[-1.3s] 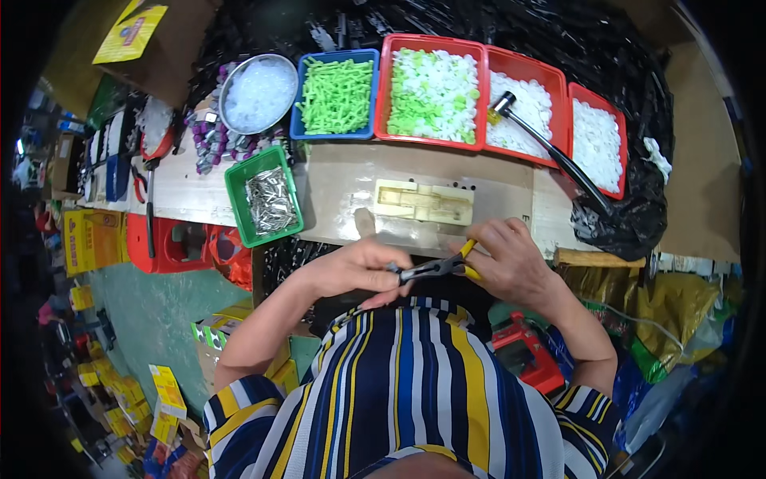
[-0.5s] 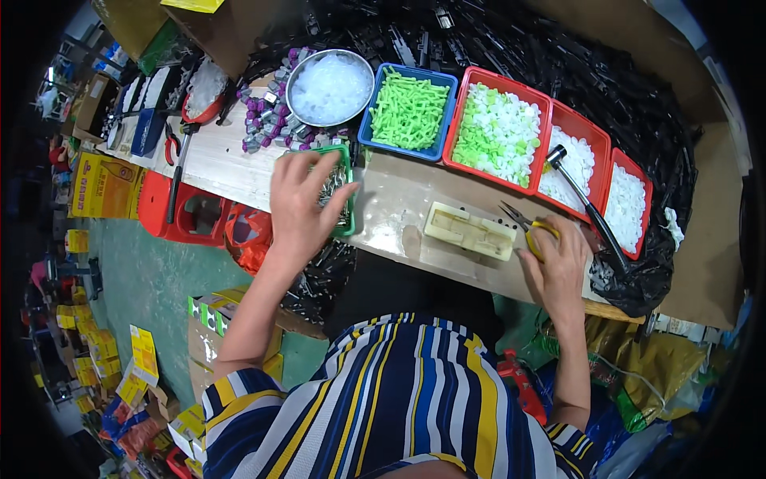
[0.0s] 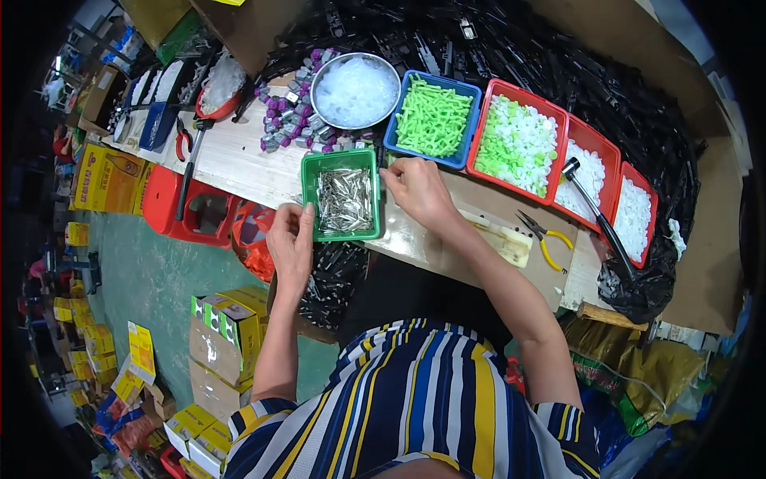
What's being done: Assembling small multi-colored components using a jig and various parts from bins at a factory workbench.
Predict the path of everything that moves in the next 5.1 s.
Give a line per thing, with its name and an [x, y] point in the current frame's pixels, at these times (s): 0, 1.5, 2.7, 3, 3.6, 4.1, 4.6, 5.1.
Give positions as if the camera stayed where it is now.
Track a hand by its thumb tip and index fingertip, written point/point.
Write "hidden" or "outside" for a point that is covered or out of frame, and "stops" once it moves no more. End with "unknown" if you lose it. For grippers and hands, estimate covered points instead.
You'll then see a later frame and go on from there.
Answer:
handful of purple-capped motors: [280, 110] [280, 110] [280, 110] [280, 110] [280, 110] [274, 115] [266, 107] [252, 130]
left hand: [305, 204]/[299, 213] [311, 195]/[307, 211] [472, 282]/[485, 233] [462, 280]/[474, 227] [290, 165]/[253, 131] [262, 126]/[254, 109] [251, 101]/[261, 93] [232, 117]/[240, 107]
right hand: [383, 170]/[394, 177] [530, 262]/[536, 260] [515, 257]/[516, 240] [517, 251]/[518, 232] [364, 163]/[333, 126] [296, 106]/[277, 91] [266, 98]/[271, 93] [233, 112]/[248, 120]

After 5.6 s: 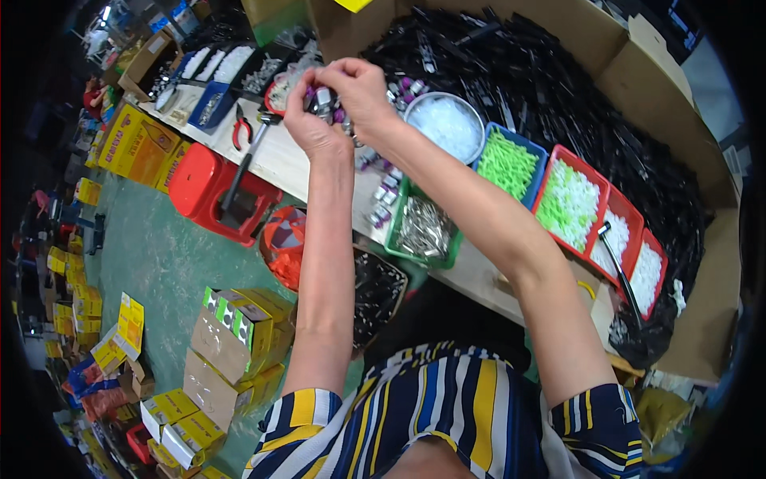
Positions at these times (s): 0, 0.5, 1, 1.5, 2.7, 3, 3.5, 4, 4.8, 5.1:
handful of purple-capped motors: [323, 103] [502, 219] [492, 233] stops
handful of purple-capped motors: [377, 151] [377, 151] [377, 151] [362, 145] [357, 146] [343, 148] [332, 145] [321, 130] [500, 212] [496, 220]
left hand: [299, 79]/[311, 67] [504, 191]/[505, 181] [488, 195]/[487, 173] [389, 172]/[348, 133] [377, 185]/[345, 143] [334, 151]/[310, 132] [305, 136]/[308, 127] [297, 114]/[304, 107] [495, 188]/[497, 189] [500, 194]/[497, 176]
right hand: [316, 72]/[318, 78] [507, 194]/[503, 202] [515, 181]/[515, 179] [353, 122]/[345, 115] [381, 153]/[349, 126] [362, 146]/[337, 127] [327, 125]/[331, 120] [318, 101]/[320, 107] [517, 183]/[509, 182] [508, 200]/[497, 201]

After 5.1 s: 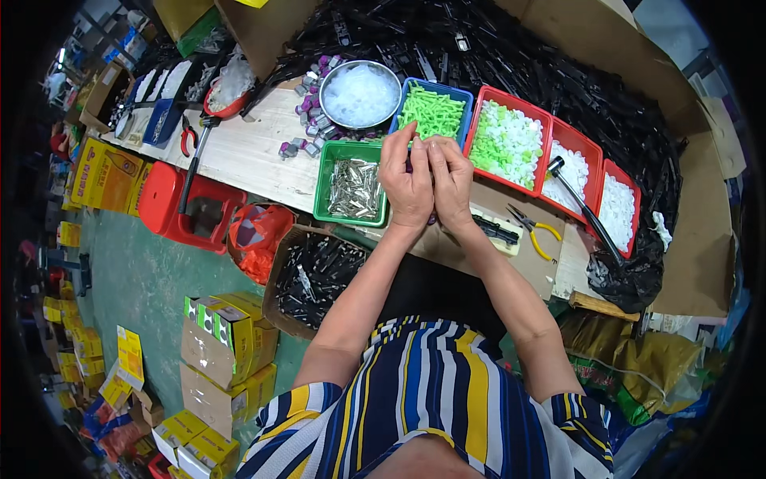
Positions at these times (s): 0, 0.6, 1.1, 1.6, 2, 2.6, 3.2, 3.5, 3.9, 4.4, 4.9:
small purple-capped motor: [435, 142] [435, 142] [435, 145] [440, 137] [472, 198] [467, 224] [458, 217] stops
left hand: [417, 140]/[414, 124] [423, 235]/[439, 212] [408, 216]/[418, 199] [411, 206]/[416, 194] [453, 199]/[471, 201] [451, 239]/[448, 224] [445, 235]/[456, 215] [448, 242]/[455, 220] [450, 245]/[457, 220] [349, 197]/[348, 186] [353, 192]/[352, 186]
right hand: [432, 145]/[423, 150] [458, 146]/[449, 131] [444, 147]/[440, 137] [444, 148]/[442, 132] [470, 215]/[467, 190] [472, 236]/[477, 220] [464, 229]/[466, 217] [461, 230]/[464, 215] [501, 188]/[502, 179] [509, 156]/[507, 152] [512, 148]/[512, 145]

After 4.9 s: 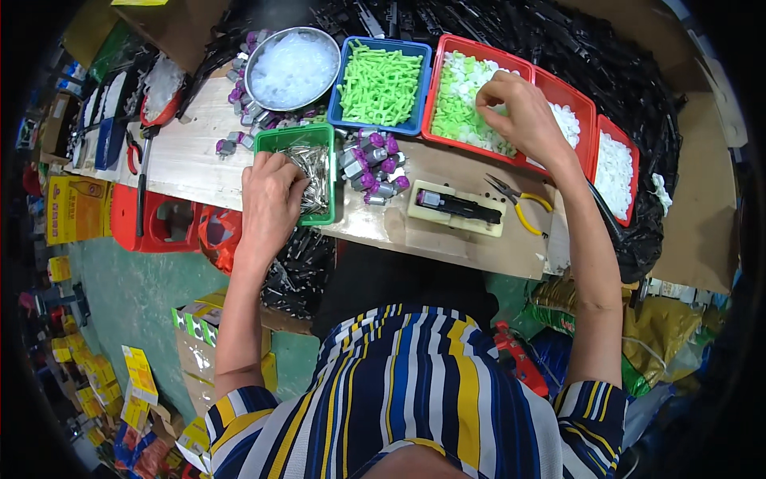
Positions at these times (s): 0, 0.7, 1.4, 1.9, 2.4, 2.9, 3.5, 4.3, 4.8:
small green gear: [480, 107] [438, 175] [432, 188] [437, 202] [441, 215] [451, 212] [447, 203] stops
thin metal pin: [302, 180] [416, 197] [421, 197] [427, 204] [433, 217] [447, 214] [447, 205] stops
left hand: [302, 183]/[300, 177] [411, 203]/[402, 203] [417, 207]/[409, 207] [430, 213]/[420, 200] [439, 226]/[440, 204] [437, 225]/[437, 191] [437, 236]/[447, 210] stops
right hand: [487, 108]/[487, 104] [441, 180]/[444, 173] [438, 193]/[442, 185] [445, 205]/[448, 197] [447, 219]/[451, 210] [457, 213]/[461, 206] [458, 207]/[459, 199] stops

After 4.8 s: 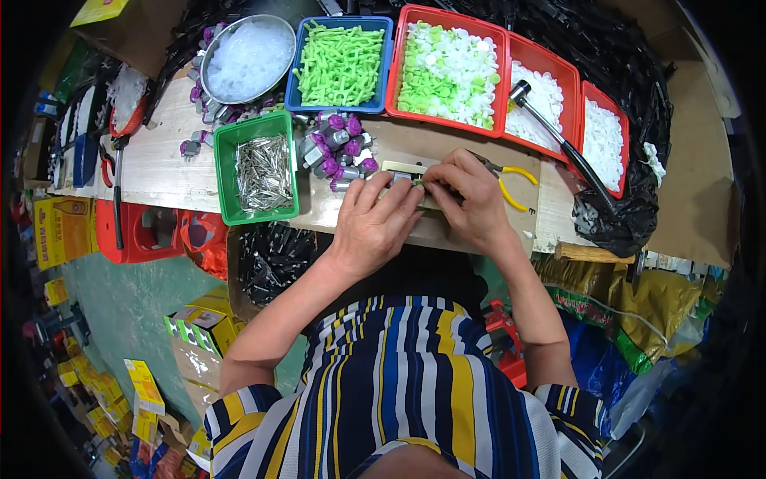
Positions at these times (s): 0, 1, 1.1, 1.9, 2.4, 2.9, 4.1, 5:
thin metal pin: hidden hidden hidden hidden hidden [262, 160] [410, 192] [414, 188]
small white gear: hidden hidden hidden hidden [507, 114] [520, 111] [420, 187] [421, 185]
left hand: [412, 214]/[419, 189] [384, 207]/[388, 176] [331, 186]/[328, 161] [259, 169]/[257, 161] [261, 166]/[258, 162] [261, 164]/[257, 161] [403, 193]/[384, 173] [405, 189]/[387, 175]
right hand: [434, 184]/[431, 176] [524, 126]/[525, 116] [524, 125]/[524, 113] [515, 121]/[514, 110] [511, 117]/[512, 109] [521, 116]/[522, 114] [426, 190]/[432, 186] [427, 186]/[431, 184]

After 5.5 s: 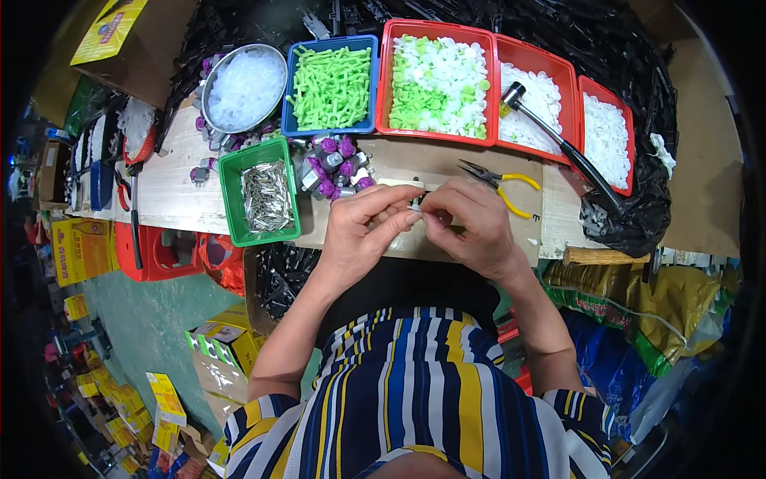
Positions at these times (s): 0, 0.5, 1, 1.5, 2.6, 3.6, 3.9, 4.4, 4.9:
thin metal pin: [412, 207] [417, 213] [428, 204] [427, 204] hidden hidden hidden hidden hidden
small white gear: hidden hidden hidden hidden hidden hidden [596, 157] [507, 217] [500, 217]
left hand: [414, 214]/[414, 186] [422, 222]/[419, 195] [414, 234]/[418, 212] [410, 229]/[419, 212] [404, 236]/[414, 209] [273, 192]/[270, 186] [268, 188]/[264, 180] [272, 193]/[271, 185] [273, 196]/[273, 186]
right hand: [429, 212]/[431, 208] [432, 217]/[433, 209] [438, 209]/[437, 202] [434, 212]/[431, 203] [525, 168]/[519, 151] [622, 119]/[622, 119] [603, 153]/[602, 148] [514, 225]/[512, 215] [512, 225]/[508, 212]

